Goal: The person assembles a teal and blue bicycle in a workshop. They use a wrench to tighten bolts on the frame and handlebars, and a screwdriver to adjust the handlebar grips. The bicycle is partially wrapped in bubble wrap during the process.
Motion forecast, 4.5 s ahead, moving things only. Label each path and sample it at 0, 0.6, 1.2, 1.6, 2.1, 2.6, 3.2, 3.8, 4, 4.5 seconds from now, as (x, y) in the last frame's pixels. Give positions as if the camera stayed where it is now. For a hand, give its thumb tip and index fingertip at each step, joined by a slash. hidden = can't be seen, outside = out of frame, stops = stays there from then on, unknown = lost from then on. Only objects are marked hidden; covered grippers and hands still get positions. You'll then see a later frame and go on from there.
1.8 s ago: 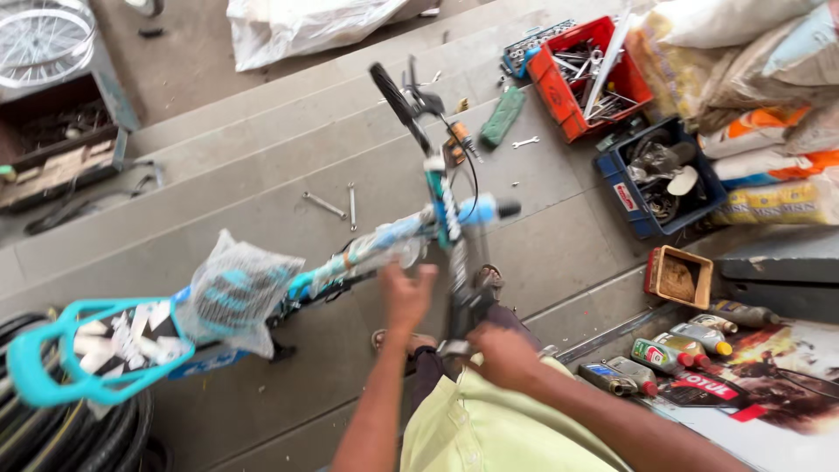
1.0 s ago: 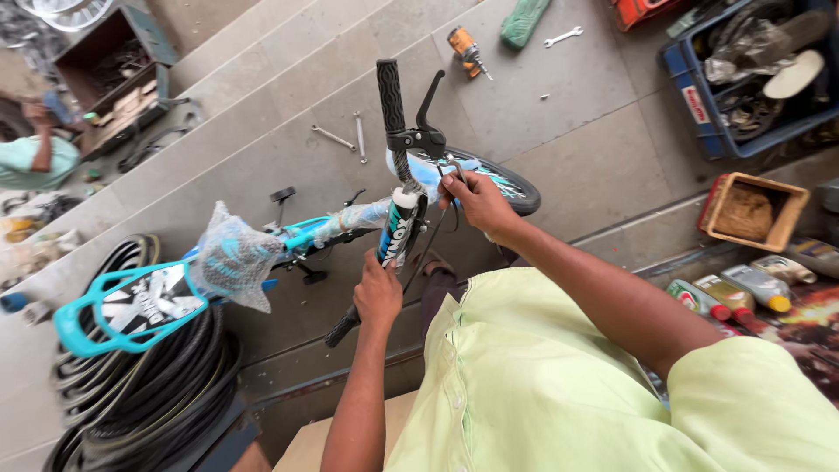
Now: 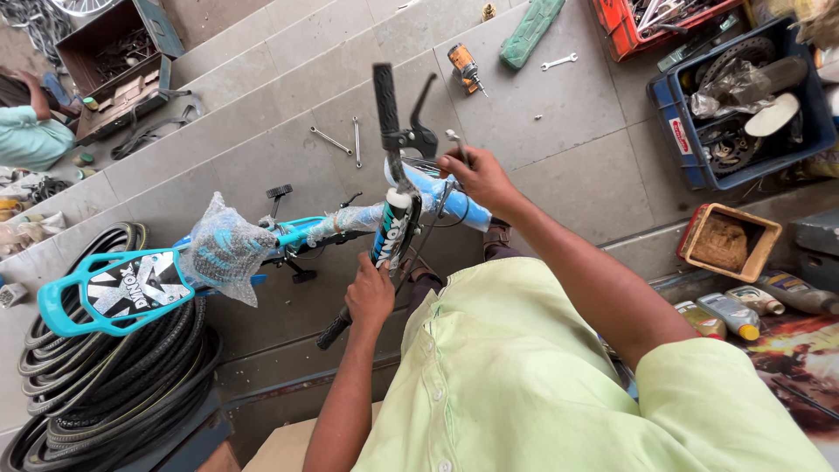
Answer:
teal and blue bicycle: (304, 235) (318, 236) (307, 234) (310, 218) (311, 210) (318, 200) (322, 202) (332, 200) stops
metal socket wrench: (463, 153) (469, 163) (469, 173) (471, 189) (500, 178) (483, 196) (477, 171) (474, 166) stops
left hand: (387, 266)/(367, 256) (382, 268)/(363, 256) (412, 189)/(360, 160) (443, 147)/(413, 120) (449, 170)/(424, 151) (440, 167)/(429, 166) (435, 151)/(428, 159) (431, 136)/(425, 143) stops
right hand: (444, 160)/(443, 168) (451, 162)/(455, 168) (452, 176)/(452, 185) (450, 187)/(449, 198) (475, 166)/(474, 175) (452, 188)/(456, 196) (452, 181)/(453, 183) (449, 173)/(453, 169) stops

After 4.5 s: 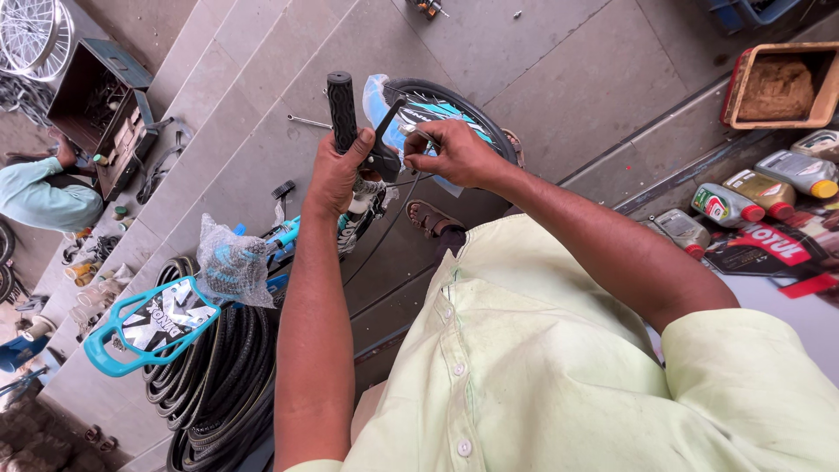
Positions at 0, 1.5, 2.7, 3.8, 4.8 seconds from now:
teal and blue bicycle: (288, 233) (279, 231) (287, 223) (304, 244) (303, 238)
metal socket wrench: (433, 144) (420, 144) (412, 156) (393, 112) (381, 96)
left hand: (369, 129)/(372, 136) (363, 125)/(364, 133) (390, 122)/(327, 84) (292, 98)/(294, 108) (324, 79)/(291, 105)
right hand: (409, 163)/(413, 155) (397, 148)/(422, 176) (396, 163)/(408, 179) (370, 104)/(387, 136) (378, 106)/(379, 110)

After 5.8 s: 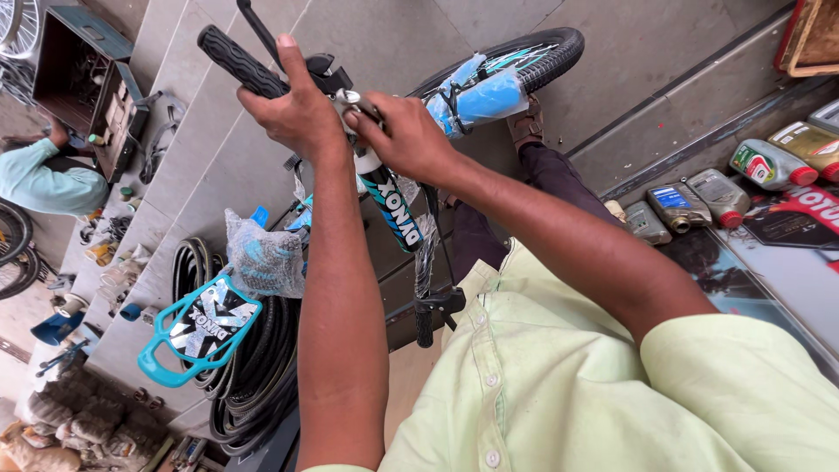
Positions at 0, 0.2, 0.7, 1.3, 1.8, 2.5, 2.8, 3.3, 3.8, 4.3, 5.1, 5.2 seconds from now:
teal and blue bicycle: (304, 216) (302, 218) (302, 215) (305, 215) (306, 221) (330, 246) (321, 289) (301, 350) (297, 276) (335, 230) stops
metal socket wrench: (370, 113) (385, 116) (378, 103) (371, 92) (361, 84) (579, 195) (546, 281) (570, 354) (605, 331) (393, 248) (354, 249) (349, 249)
left hand: (285, 42)/(269, 74) (295, 36)/(271, 72) (297, 43)/(253, 66) (292, 43)/(258, 66) (282, 38)/(259, 73) (268, 189)/(281, 195) (412, 347)/(455, 335) (490, 382)/(522, 371) (372, 353)/(371, 351) (339, 259)/(325, 263) (328, 249)/(317, 246) (322, 243)/(320, 234)
right hand: (353, 117)/(363, 120) (360, 117)/(368, 127) (359, 106)/(373, 127) (350, 96)/(361, 118) (344, 91)/(361, 97) (555, 200)/(562, 210) (526, 291)/(535, 289) (541, 330)/(528, 323) (600, 308)/(581, 300) (385, 253)/(395, 245) (345, 254)/(343, 250) (341, 253)/(338, 251)

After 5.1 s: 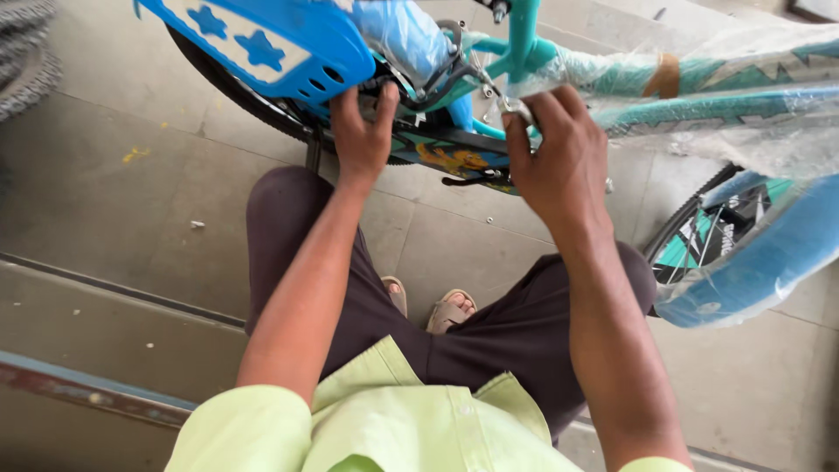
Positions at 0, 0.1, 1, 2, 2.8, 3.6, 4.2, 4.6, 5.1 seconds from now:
metal socket wrench: (544, 134) (537, 123) hidden hidden (430, 22) hidden hidden hidden hidden
left hand: (391, 90)/(369, 67) (385, 77)/(381, 76) (388, 89)/(389, 82) (394, 136)/(372, 126) (385, 160)/(389, 101) (386, 108)/(401, 76) (364, 133)/(370, 123) (368, 101)/(377, 120) (366, 117)/(353, 110)
right hand: (510, 117)/(517, 110) (504, 106)/(509, 96) (437, 40)/(440, 31) (425, 19)/(420, 19) (426, 44)/(420, 24) (429, 46)/(426, 38) (431, 41)/(432, 42) (427, 43)/(427, 48) (426, 40)/(418, 28)

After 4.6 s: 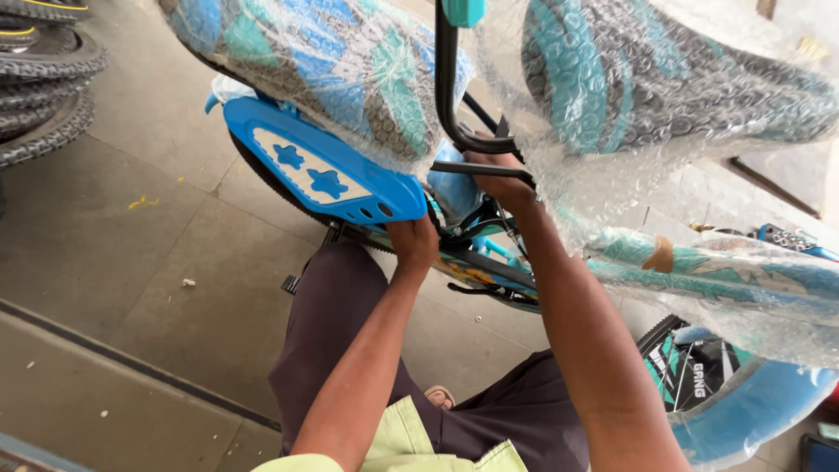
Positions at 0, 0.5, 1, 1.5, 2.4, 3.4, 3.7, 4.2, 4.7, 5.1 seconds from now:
left hand: (418, 195)/(421, 209) (413, 206)/(401, 197) (419, 208)/(420, 214) (431, 224)/(429, 212) (421, 212)/(425, 202) (421, 202)/(420, 194) (418, 204)/(420, 208) (417, 201)/(417, 207) stops
right hand: (470, 156)/(469, 159) (470, 154)/(464, 143) (466, 163)/(461, 160) (471, 152)/(463, 147) (464, 153)/(464, 133) (470, 153)/(472, 124) (470, 155)/(472, 125) (482, 138)/(475, 129) (445, 215)/(482, 170) (445, 224)/(484, 154)

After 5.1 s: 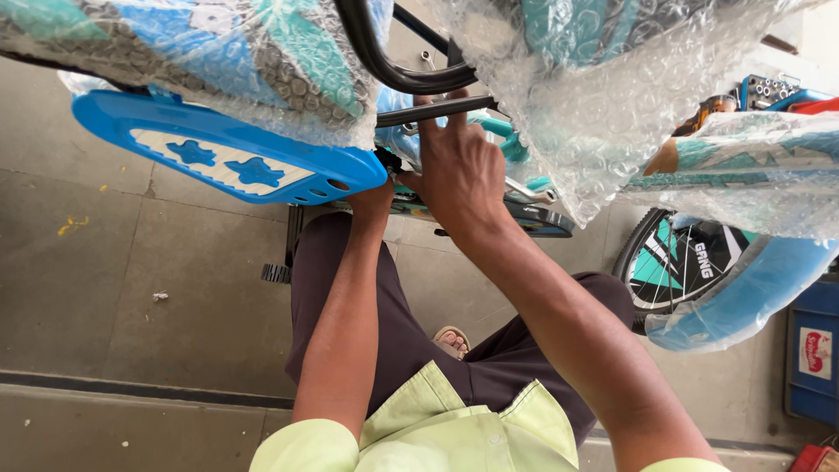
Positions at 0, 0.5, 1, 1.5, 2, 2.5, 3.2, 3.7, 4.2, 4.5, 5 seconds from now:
metal socket wrench: (511, 185) (510, 180) (510, 186) (505, 277) (468, 234) (471, 234) (485, 194) (477, 189) (479, 185) (463, 196) (443, 205)
left hand: (373, 156)/(373, 159) (382, 165)/(383, 164) (372, 175)/(364, 176) (373, 159)/(378, 156) (381, 165)/(380, 169) (385, 169)/(374, 178) (390, 174)/(371, 183) (393, 179)/(379, 184) (395, 181)/(381, 180) (380, 176)/(374, 177) (358, 170)/(362, 167)
right hand: (406, 183)/(429, 89) (412, 170)/(436, 96) (425, 164)/(448, 96) (416, 251)/(433, 224) (443, 208)/(442, 210) (449, 197)/(439, 201) (475, 182)/(489, 149) (476, 167)/(473, 160) (470, 163)/(463, 166) (460, 183)/(452, 171) (416, 182)/(418, 206)

